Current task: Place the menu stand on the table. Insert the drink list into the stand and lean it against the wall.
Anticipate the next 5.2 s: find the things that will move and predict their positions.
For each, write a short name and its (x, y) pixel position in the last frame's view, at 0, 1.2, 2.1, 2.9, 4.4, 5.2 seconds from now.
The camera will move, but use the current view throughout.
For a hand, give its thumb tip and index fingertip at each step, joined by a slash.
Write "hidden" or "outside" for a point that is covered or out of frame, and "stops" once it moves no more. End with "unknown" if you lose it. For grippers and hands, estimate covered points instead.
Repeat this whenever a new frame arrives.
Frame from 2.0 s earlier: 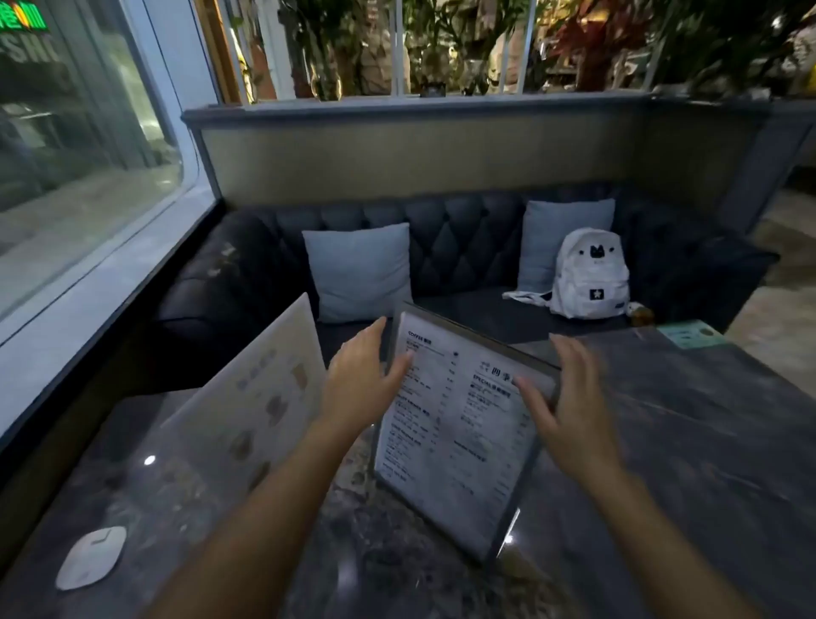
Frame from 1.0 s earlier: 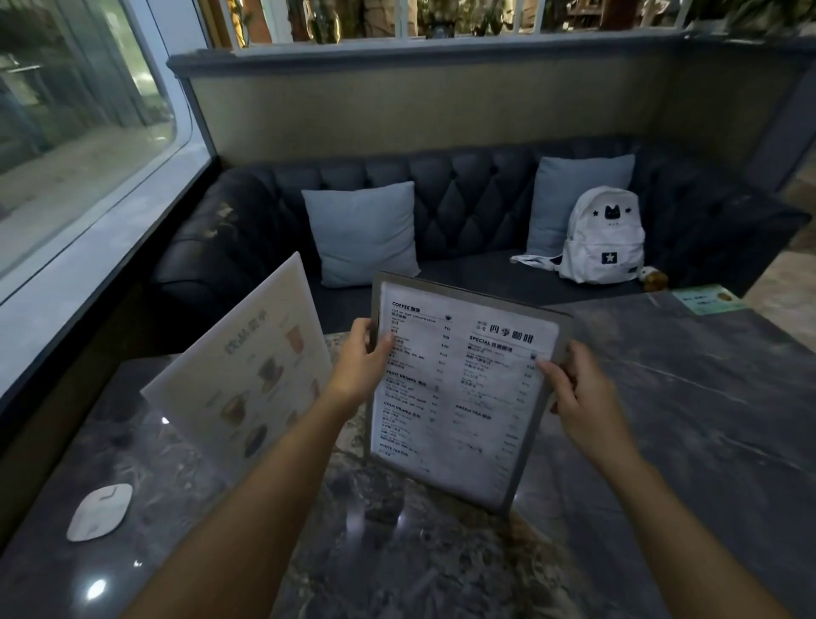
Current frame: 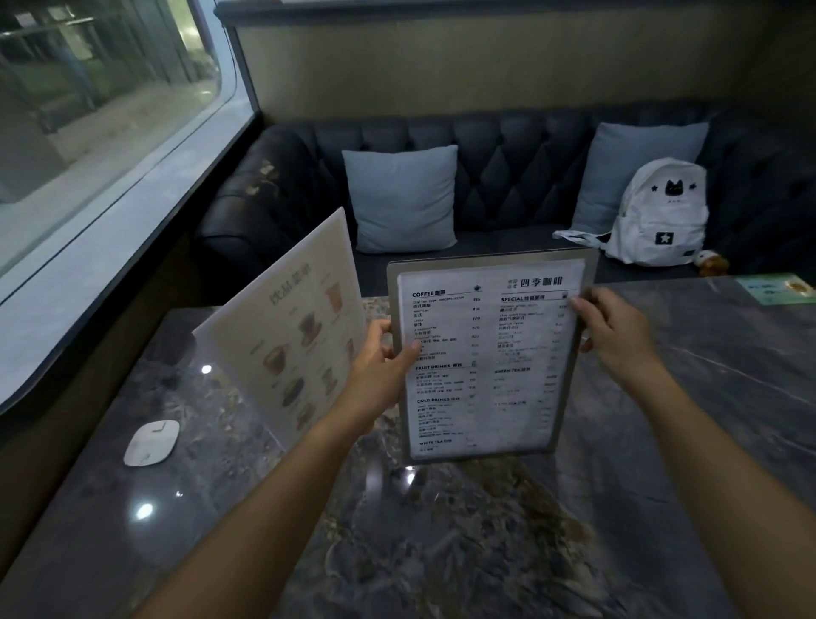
illustrated drink list in clear acrylic stand: (293, 334) (304, 348) (310, 356) (299, 368) (307, 378) (312, 368)
left hand: (417, 335)/(409, 327) (263, 275)/(236, 241) (200, 270)/(206, 272) (194, 283)/(197, 280) (192, 380)/(201, 367) (208, 392)/(209, 404)
right hand: (571, 297)/(563, 302) (322, 217)/(317, 189) (297, 252)/(302, 253) (288, 275)/(302, 274) (357, 366)/(383, 338) (362, 391)/(370, 402)

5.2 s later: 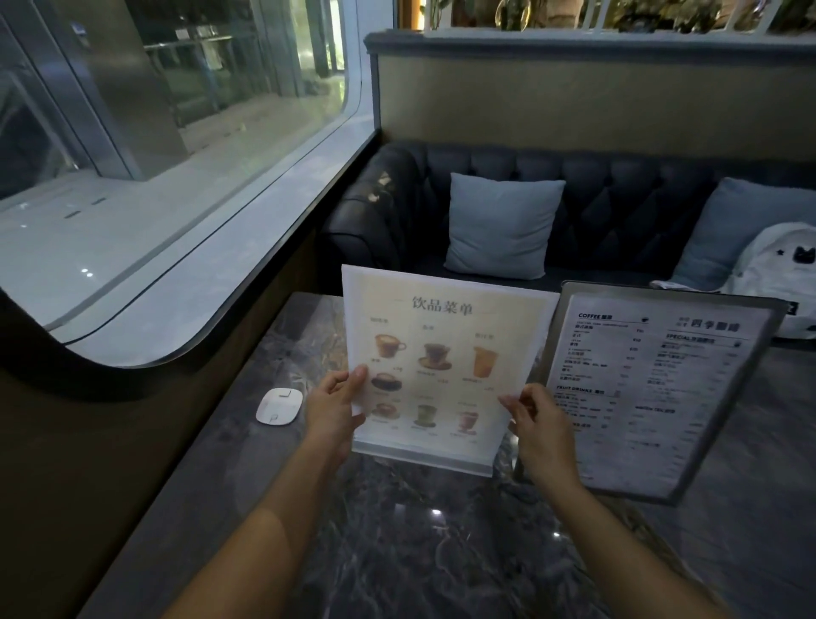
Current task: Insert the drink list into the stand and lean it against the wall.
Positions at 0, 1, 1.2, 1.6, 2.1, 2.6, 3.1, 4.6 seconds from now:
illustrated drink list in clear acrylic stand: (436, 368) (154, 465) (138, 492) (142, 516) (155, 520) (124, 526) (95, 525) (52, 548)
left hand: (363, 368)/(364, 379) outside outside outside outside outside outside outside
right hand: (502, 397)/(509, 410) (195, 469)/(195, 477) (168, 486)/(172, 492) (166, 501)/(174, 497) (174, 527)/(194, 521) (124, 544)/(127, 515) (96, 539)/(104, 514) (209, 505)/(218, 453)

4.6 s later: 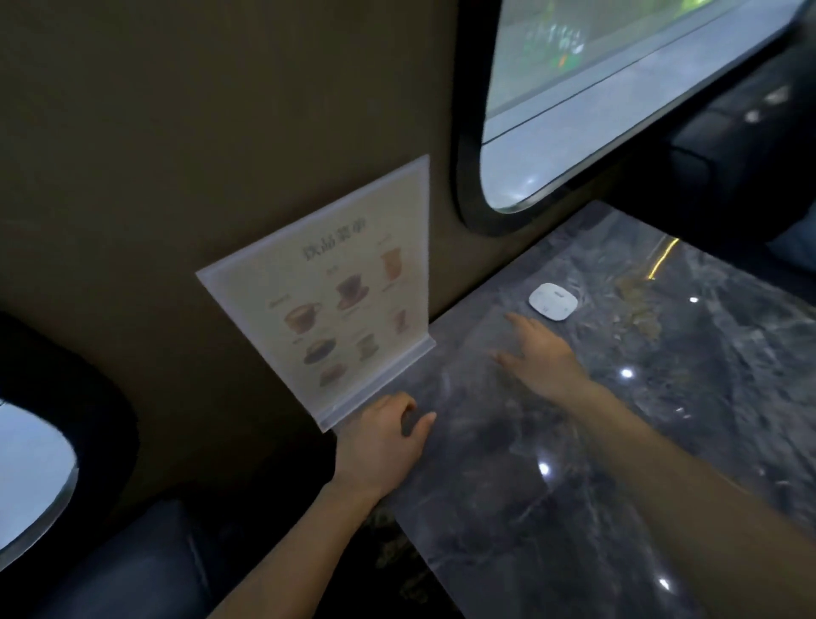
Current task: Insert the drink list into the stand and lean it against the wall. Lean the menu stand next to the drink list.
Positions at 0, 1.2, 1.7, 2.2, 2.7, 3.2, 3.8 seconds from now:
gray-framed coffee menu stand: hidden outside outside outside outside (734, 304) (549, 225)
left hand: (433, 408)/(416, 413) outside outside outside outside (602, 321)/(613, 330) (472, 277)/(469, 270)
right hand: (492, 347)/(507, 312) outside outside outside outside outside (638, 224)/(629, 226)

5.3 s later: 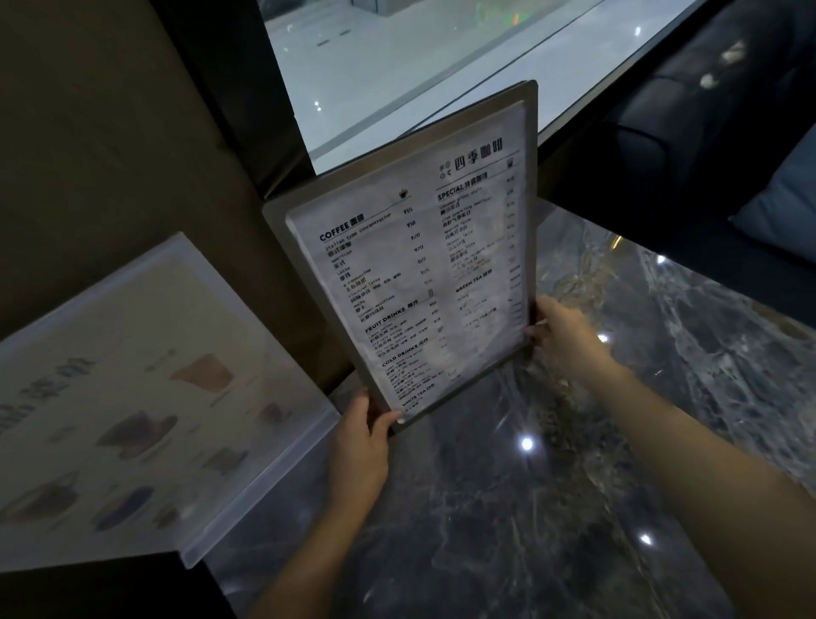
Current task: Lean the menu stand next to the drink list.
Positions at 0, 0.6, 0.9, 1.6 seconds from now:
gray-framed coffee menu stand: (423, 262) (393, 255) (384, 251) (378, 250)
left hand: (397, 407)/(388, 383) (395, 398)/(392, 385) (398, 398)/(399, 384) (402, 408)/(396, 407)
right hand: (535, 330)/(528, 320) (499, 301)/(497, 293) (498, 294)/(492, 285) (495, 298)/(499, 295)

